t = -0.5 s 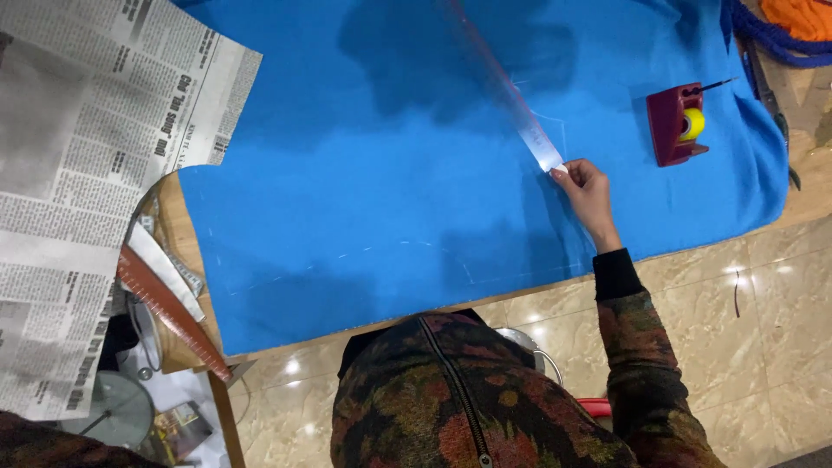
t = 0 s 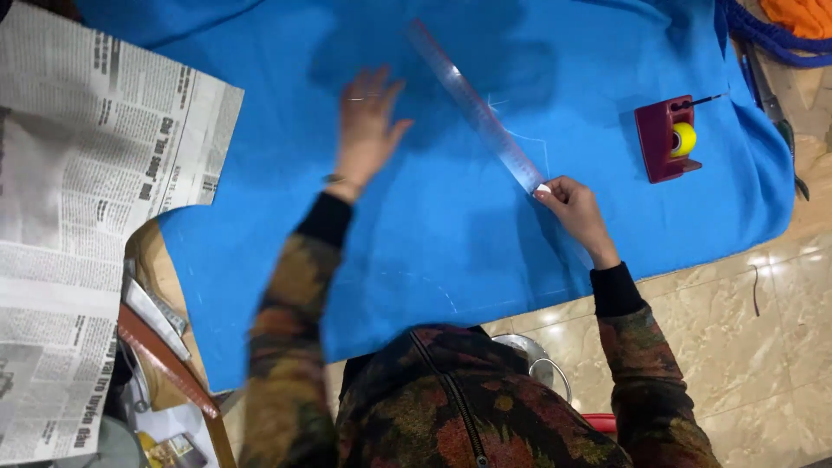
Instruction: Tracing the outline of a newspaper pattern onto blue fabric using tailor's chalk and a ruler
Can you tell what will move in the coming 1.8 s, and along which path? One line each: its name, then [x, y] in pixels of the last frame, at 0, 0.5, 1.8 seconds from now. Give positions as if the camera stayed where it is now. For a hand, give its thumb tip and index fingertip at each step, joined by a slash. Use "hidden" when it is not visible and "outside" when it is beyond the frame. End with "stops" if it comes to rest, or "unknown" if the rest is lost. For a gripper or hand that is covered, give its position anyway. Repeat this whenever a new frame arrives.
white tailor's chalk: [542, 190] [543, 190] [469, 72]
left hand: [411, 120]/[403, 81] [460, 105]/[440, 71] [475, 113]/[446, 68]
right hand: [538, 192]/[543, 200] [539, 191]/[544, 201] [469, 62]/[477, 85]

